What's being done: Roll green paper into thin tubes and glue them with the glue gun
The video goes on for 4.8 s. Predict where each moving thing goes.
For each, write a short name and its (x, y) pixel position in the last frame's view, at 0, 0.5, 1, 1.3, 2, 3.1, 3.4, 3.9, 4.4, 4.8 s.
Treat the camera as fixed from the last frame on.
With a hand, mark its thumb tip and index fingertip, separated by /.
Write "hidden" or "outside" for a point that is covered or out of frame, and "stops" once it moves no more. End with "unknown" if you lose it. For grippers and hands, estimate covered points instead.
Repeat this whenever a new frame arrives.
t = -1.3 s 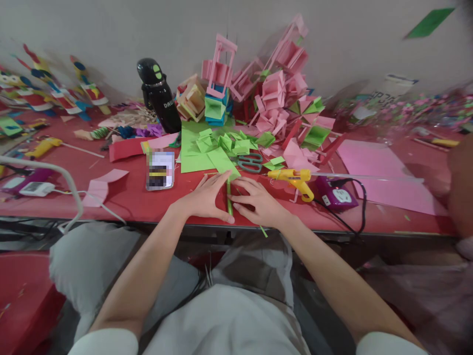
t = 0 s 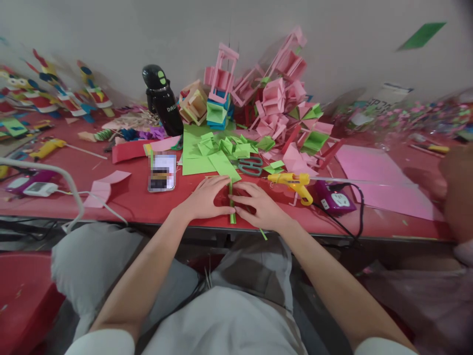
rolled green paper tube: (232, 202) (232, 201) (235, 203) (236, 205) (229, 180) (224, 182) (224, 180) (223, 179) (217, 189) (218, 197)
left hand: (236, 211)/(233, 180) (229, 194)/(234, 191) (233, 199)/(239, 197) (230, 201)/(239, 198) (222, 184)/(224, 178) (222, 187)/(221, 182) (216, 184)/(213, 180) (201, 181)/(198, 179) (198, 176)/(200, 173) (212, 195)/(222, 194)
right hand: (237, 210)/(228, 201) (249, 196)/(240, 193) (230, 236)/(231, 217) (238, 228)/(234, 222) (254, 179)/(250, 178) (232, 185)/(231, 183) (234, 184)/(234, 181) (235, 185)/(236, 181) (221, 197)/(223, 194) (228, 175)/(239, 174)

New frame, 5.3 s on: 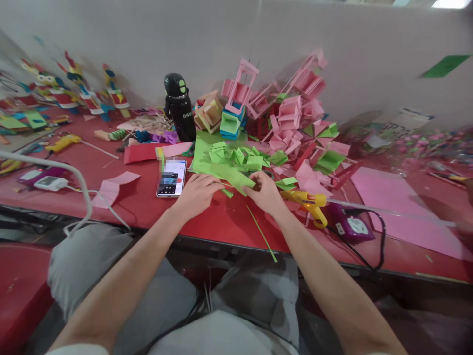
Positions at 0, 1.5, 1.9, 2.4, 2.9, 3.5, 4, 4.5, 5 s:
rectangular piece of green paper: (234, 177) (231, 201) (232, 201) (232, 202) (233, 199) (232, 197) (230, 197) stops
left hand: (211, 189)/(223, 190) (219, 194)/(221, 193) (224, 189)/(222, 193) (231, 190)/(230, 191) (231, 191)/(232, 191) (229, 188)/(228, 187) (228, 188)/(226, 187) (227, 186)/(224, 185) (220, 180)/(220, 182)
right hand: (243, 187)/(249, 182) (249, 198)/(244, 192) (250, 198)/(245, 191) (251, 197)/(246, 192) (234, 193)/(232, 192) (236, 189)/(234, 188) (236, 187)/(232, 187) (238, 184)/(235, 186) (240, 184)/(238, 185)

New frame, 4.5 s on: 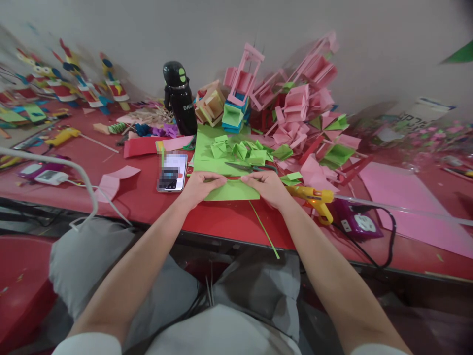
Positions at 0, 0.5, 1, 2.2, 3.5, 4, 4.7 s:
left hand: (229, 181)/(227, 180) (222, 175)/(223, 177) (223, 178)/(221, 178) (220, 175)/(217, 178) (218, 177)/(217, 174) (225, 181)/(224, 181) (232, 187)/(232, 187)

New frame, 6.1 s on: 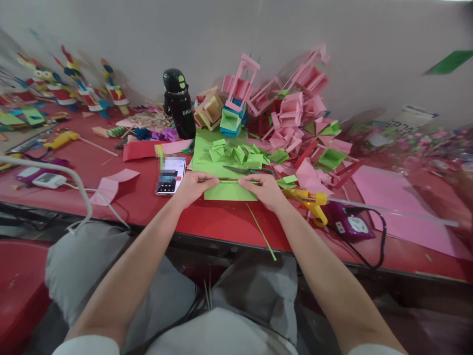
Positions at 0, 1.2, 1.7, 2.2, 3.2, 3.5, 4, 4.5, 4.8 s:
left hand: (221, 182)/(219, 182) (218, 178)/(216, 180) (215, 177)/(215, 175) (221, 185)/(220, 182) (218, 181)/(215, 182) (216, 184)/(215, 182) (226, 187)/(225, 186) (230, 191)/(228, 189) (229, 192)/(228, 190)

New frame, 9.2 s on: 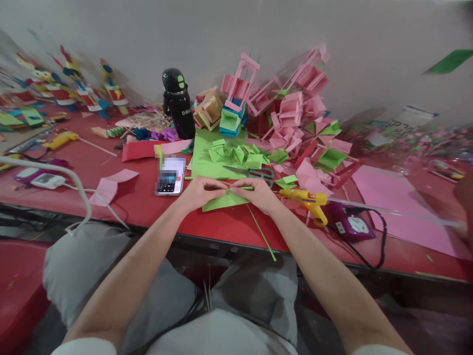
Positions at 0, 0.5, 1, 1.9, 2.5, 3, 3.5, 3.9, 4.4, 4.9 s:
rectangular piece of green paper: (226, 200) (227, 199) (225, 199) (225, 201) (224, 198) (224, 193) (224, 191) (223, 190) (226, 195) (236, 203)
left hand: (228, 193)/(229, 191) (224, 189)/(224, 192) (221, 188)/(220, 191) (224, 192)/(224, 194) (221, 193)/(221, 193) (219, 185)/(219, 182) (217, 186)/(217, 180) (212, 182)/(213, 178) (213, 185)/(214, 182) (221, 197)/(223, 193)
right hand: (231, 190)/(230, 189) (231, 190)/(229, 191) (232, 188)/(233, 195) (231, 190)/(229, 192) (233, 189)/(231, 191) (235, 186)/(233, 185) (235, 186)/(234, 184) (238, 183)/(235, 183) (240, 187)/(238, 187) (247, 201)/(247, 196)

